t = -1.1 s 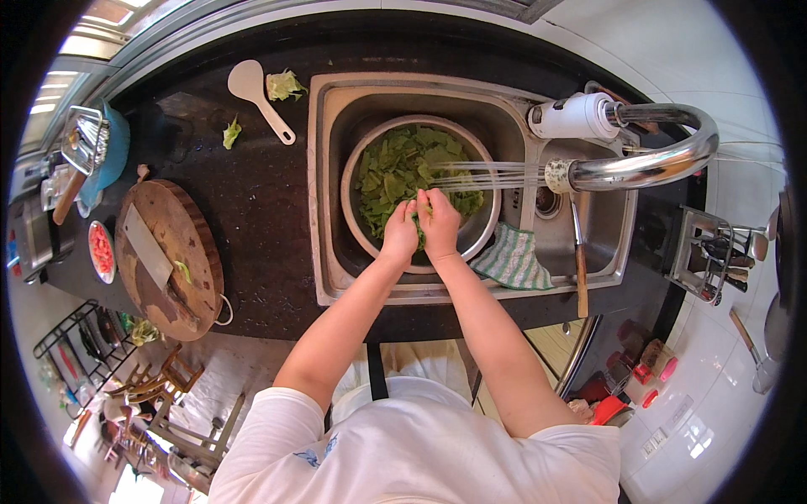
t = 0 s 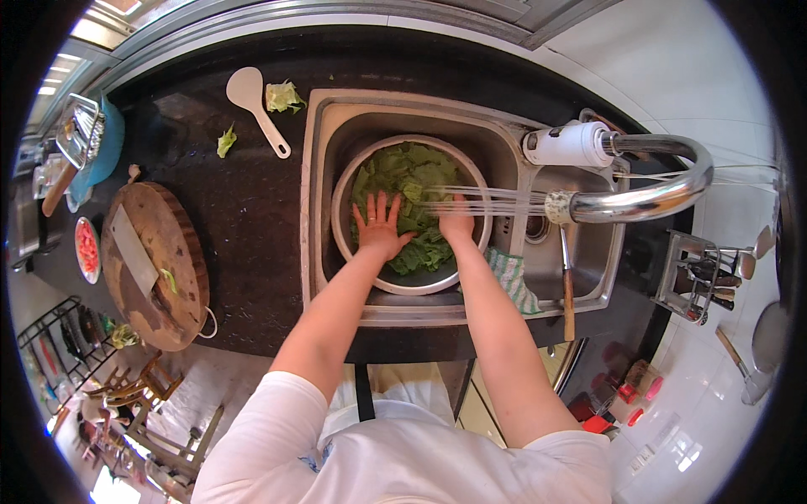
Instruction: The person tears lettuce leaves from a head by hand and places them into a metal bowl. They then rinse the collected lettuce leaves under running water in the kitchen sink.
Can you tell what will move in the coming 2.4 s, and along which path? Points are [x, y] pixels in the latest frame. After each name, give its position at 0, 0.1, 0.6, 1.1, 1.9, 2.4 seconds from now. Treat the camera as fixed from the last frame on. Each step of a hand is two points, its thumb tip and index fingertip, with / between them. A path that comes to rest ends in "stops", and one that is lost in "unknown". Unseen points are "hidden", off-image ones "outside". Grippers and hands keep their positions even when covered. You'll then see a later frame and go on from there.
right hand: [438, 206]/[455, 194] [448, 208]/[462, 196] [444, 223]/[447, 211] [448, 227]/[455, 212] [594, 165]/[584, 157] [469, 177]/[478, 163]

